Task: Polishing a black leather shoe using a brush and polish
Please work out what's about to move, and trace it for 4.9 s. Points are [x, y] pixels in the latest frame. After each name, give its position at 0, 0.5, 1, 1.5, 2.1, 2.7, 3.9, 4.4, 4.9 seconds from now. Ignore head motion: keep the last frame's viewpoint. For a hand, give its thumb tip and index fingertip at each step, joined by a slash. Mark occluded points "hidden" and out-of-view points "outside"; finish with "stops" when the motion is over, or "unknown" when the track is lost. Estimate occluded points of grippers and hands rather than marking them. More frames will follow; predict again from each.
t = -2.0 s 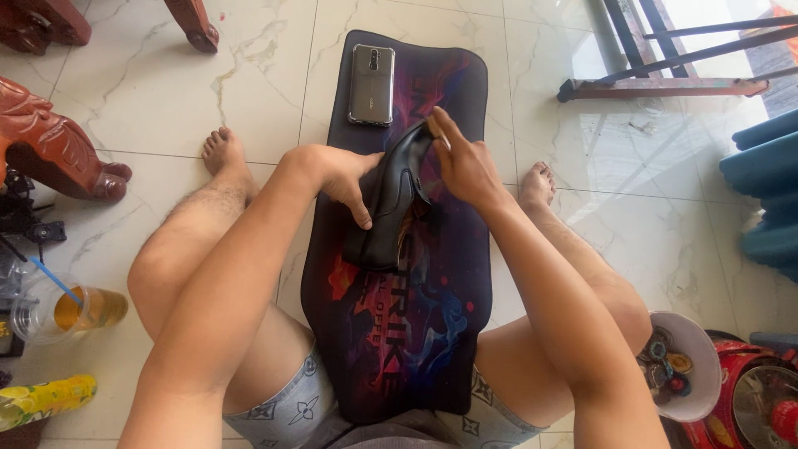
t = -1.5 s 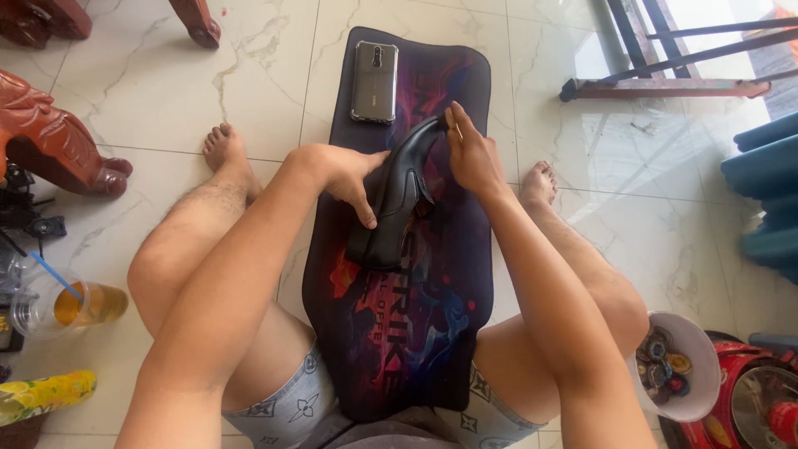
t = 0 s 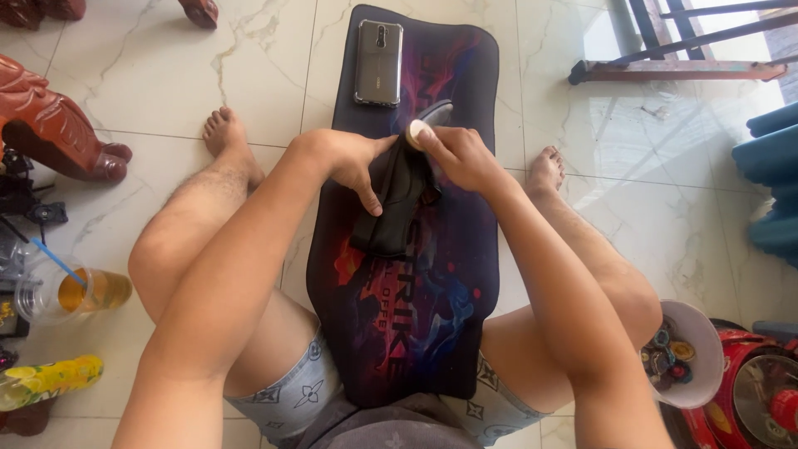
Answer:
black leather shoe: [399, 182] [399, 181] [394, 180] [403, 174] [407, 174] [403, 178] [399, 182] [386, 172] [384, 182]
small wooden shoe brush: [421, 135] [395, 175] [400, 181] [387, 222] [402, 233] [422, 176] [420, 133] [445, 120] [430, 133]
left hand: [381, 226]/[394, 139] [374, 225]/[389, 141] [367, 227]/[390, 143] [363, 223]/[380, 157] [364, 222]/[379, 161] [366, 226]/[380, 164] [392, 197]/[388, 116] [369, 186]/[360, 132] [344, 179]/[362, 147]
right hand: [422, 131]/[431, 159] [395, 161]/[429, 173] [392, 185]/[435, 197] [385, 235]/[420, 220] [400, 238]/[434, 227] [416, 177]/[448, 189] [431, 126]/[437, 154] [436, 122]/[449, 155] [429, 128]/[449, 160]

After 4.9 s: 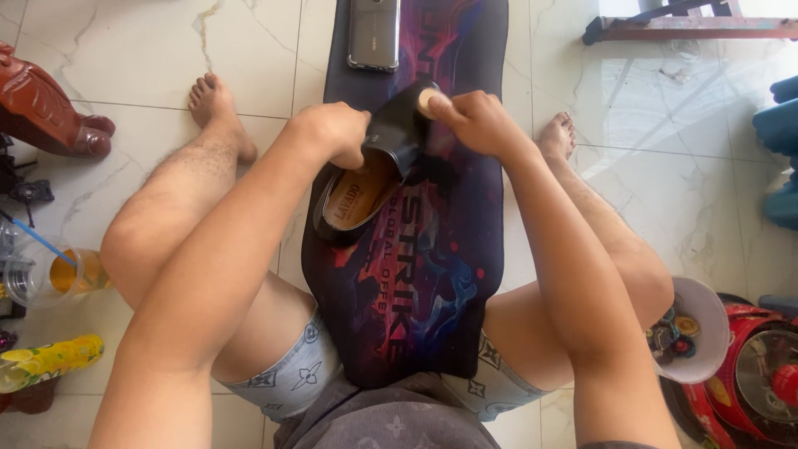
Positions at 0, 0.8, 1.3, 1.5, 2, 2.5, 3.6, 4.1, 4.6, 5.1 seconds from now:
black leather shoe: [382, 157] [379, 161] [379, 164] [379, 164] [379, 161] [385, 161] [386, 147] [394, 139] [396, 135] [391, 140]
small wooden shoe brush: [431, 104] [430, 99] [399, 124] [405, 119] [429, 105] [428, 116] [446, 91] [395, 143] [377, 169] [353, 216]
left hand: [338, 154]/[358, 119] [343, 158]/[364, 125] [345, 160]/[363, 134] [351, 160]/[361, 147] [345, 157]/[367, 132] [353, 155]/[363, 145] [349, 133]/[375, 134] [350, 168]/[375, 143] [345, 157]/[368, 137] [346, 146]/[365, 141]
right hand: [430, 97]/[451, 133] [398, 104]/[446, 131] [389, 116]/[414, 139] [405, 116]/[419, 126] [410, 108]/[452, 135] [418, 106]/[454, 138] [437, 97]/[460, 134] [397, 155]/[430, 158] [377, 185]/[413, 178] [358, 223]/[365, 179]

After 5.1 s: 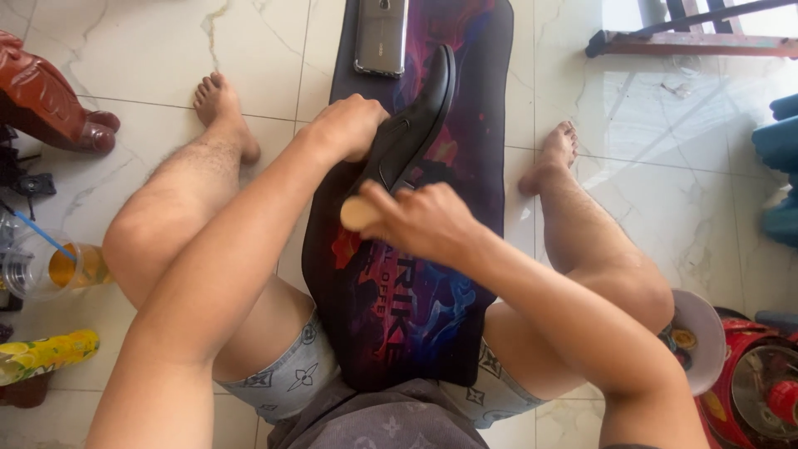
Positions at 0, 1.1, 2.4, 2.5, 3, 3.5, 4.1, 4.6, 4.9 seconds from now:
black leather shoe: [399, 140] [400, 151] [411, 158] stops
small wooden shoe brush: [360, 213] [409, 119] [415, 136] [433, 116] [415, 139] [441, 122] [452, 109] [457, 119] [456, 116]
left hand: [354, 144]/[373, 140] [358, 145]/[375, 139] [377, 155]/[384, 157] [375, 155]/[383, 159] [378, 150]/[382, 157] [377, 152]/[382, 156] [379, 154]/[383, 155] [375, 155]/[382, 159] [372, 157]/[382, 168]
right hand: [365, 220]/[373, 176] [403, 140]/[396, 101] [418, 149]/[406, 107] [428, 135]/[416, 95] [418, 151]/[402, 108] [444, 137]/[428, 95] [450, 129]/[434, 87] [461, 131]/[440, 97] [459, 131]/[441, 94]

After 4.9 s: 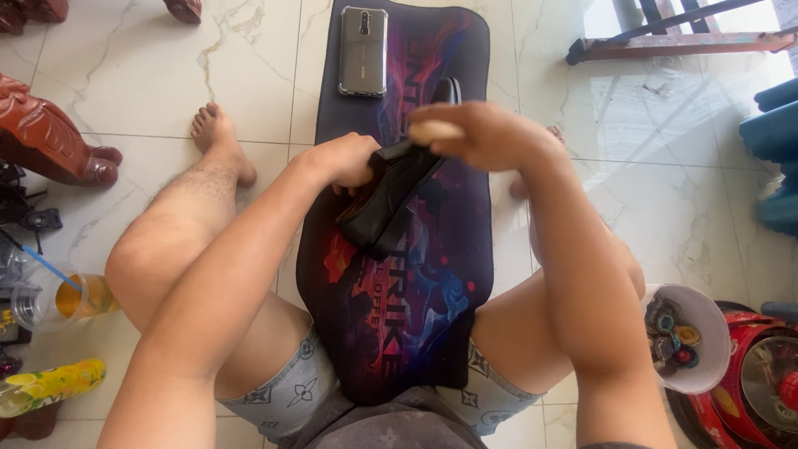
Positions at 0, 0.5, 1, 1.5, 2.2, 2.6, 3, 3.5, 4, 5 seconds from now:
small wooden shoe brush: [433, 131] [449, 113] [416, 134] [441, 79] [458, 92] [456, 93] [454, 94] [452, 81] [436, 82] [415, 103]
left hand: [358, 174]/[369, 184] [371, 167]/[369, 172] [376, 173]/[365, 180] [406, 175]/[382, 92] [409, 174]/[397, 113] [406, 173]/[395, 117] [405, 172]/[394, 113] [404, 172]/[392, 119] [413, 198]/[389, 100] [393, 191]/[378, 102]
right hand: [436, 145]/[417, 111] [448, 122]/[432, 100] [418, 141]/[414, 119] [447, 97]/[456, 69] [463, 107]/[472, 83] [462, 107]/[471, 83] [462, 108]/[470, 86] [409, 128]/[470, 55] [431, 100]/[443, 69] [427, 117]/[416, 72]

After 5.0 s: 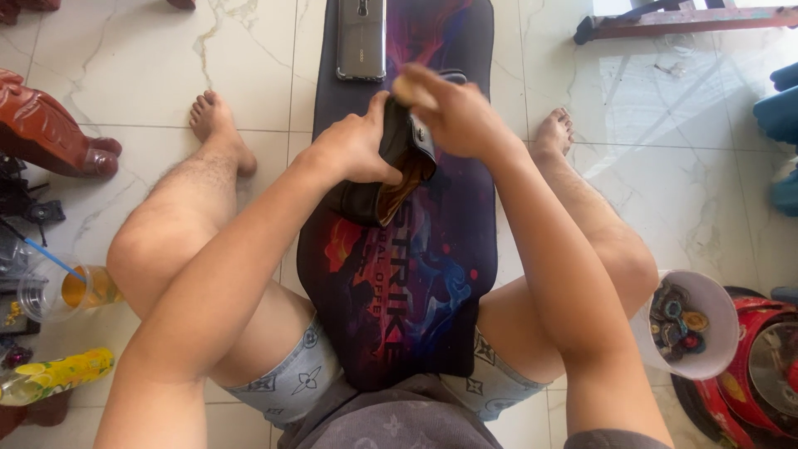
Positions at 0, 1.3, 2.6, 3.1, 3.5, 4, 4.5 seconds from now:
small wooden shoe brush: [414, 92] [426, 94] [381, 176] [366, 192] [389, 170] [384, 163] [421, 109]
left hand: [392, 183]/[375, 91] [372, 207]/[342, 182] [360, 210]/[361, 183] [354, 210]/[361, 182] [360, 212]/[366, 182] [356, 210]/[355, 183] [357, 207]/[367, 173]
right hand: [426, 107]/[414, 60] [423, 102]/[420, 77] [378, 198]/[372, 167] [376, 206]/[366, 177] [387, 192]/[381, 166] [394, 164]/[379, 147] [425, 111]/[411, 94]

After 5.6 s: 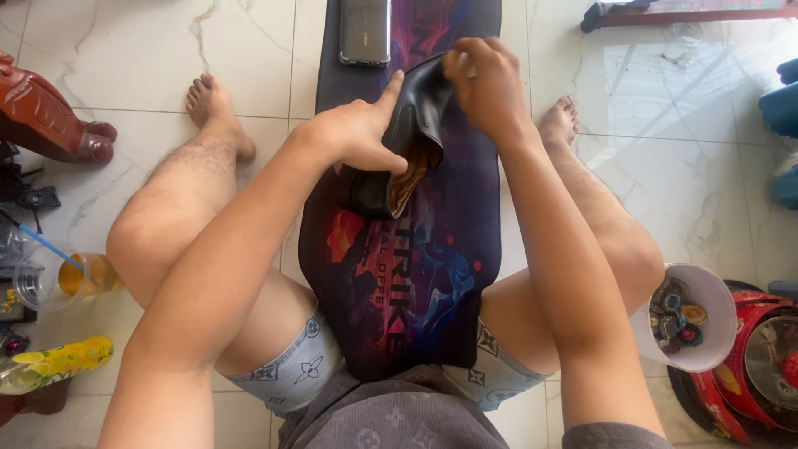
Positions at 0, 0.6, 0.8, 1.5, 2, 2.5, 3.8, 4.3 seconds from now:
black leather shoe: [407, 137] [388, 139] [387, 139] [387, 146] [386, 143] [390, 139] [384, 145] [382, 145]
small wooden shoe brush: [458, 65] [421, 113] [440, 104] [451, 85] [400, 136] [373, 185] [417, 111] [385, 154]
left hand: [394, 171]/[393, 73] [370, 140]/[357, 122] [369, 124]/[375, 121] [348, 133]/[375, 130] [346, 144]/[366, 141] [344, 150]/[367, 144] [344, 142]/[367, 142] [352, 149]/[371, 139]
right hand: [453, 65]/[452, 50] [415, 119]/[410, 100] [434, 106]/[433, 95] [446, 97]/[439, 72] [401, 145]/[390, 125] [381, 200]/[358, 173] [413, 135]/[401, 120] [385, 172]/[370, 144]

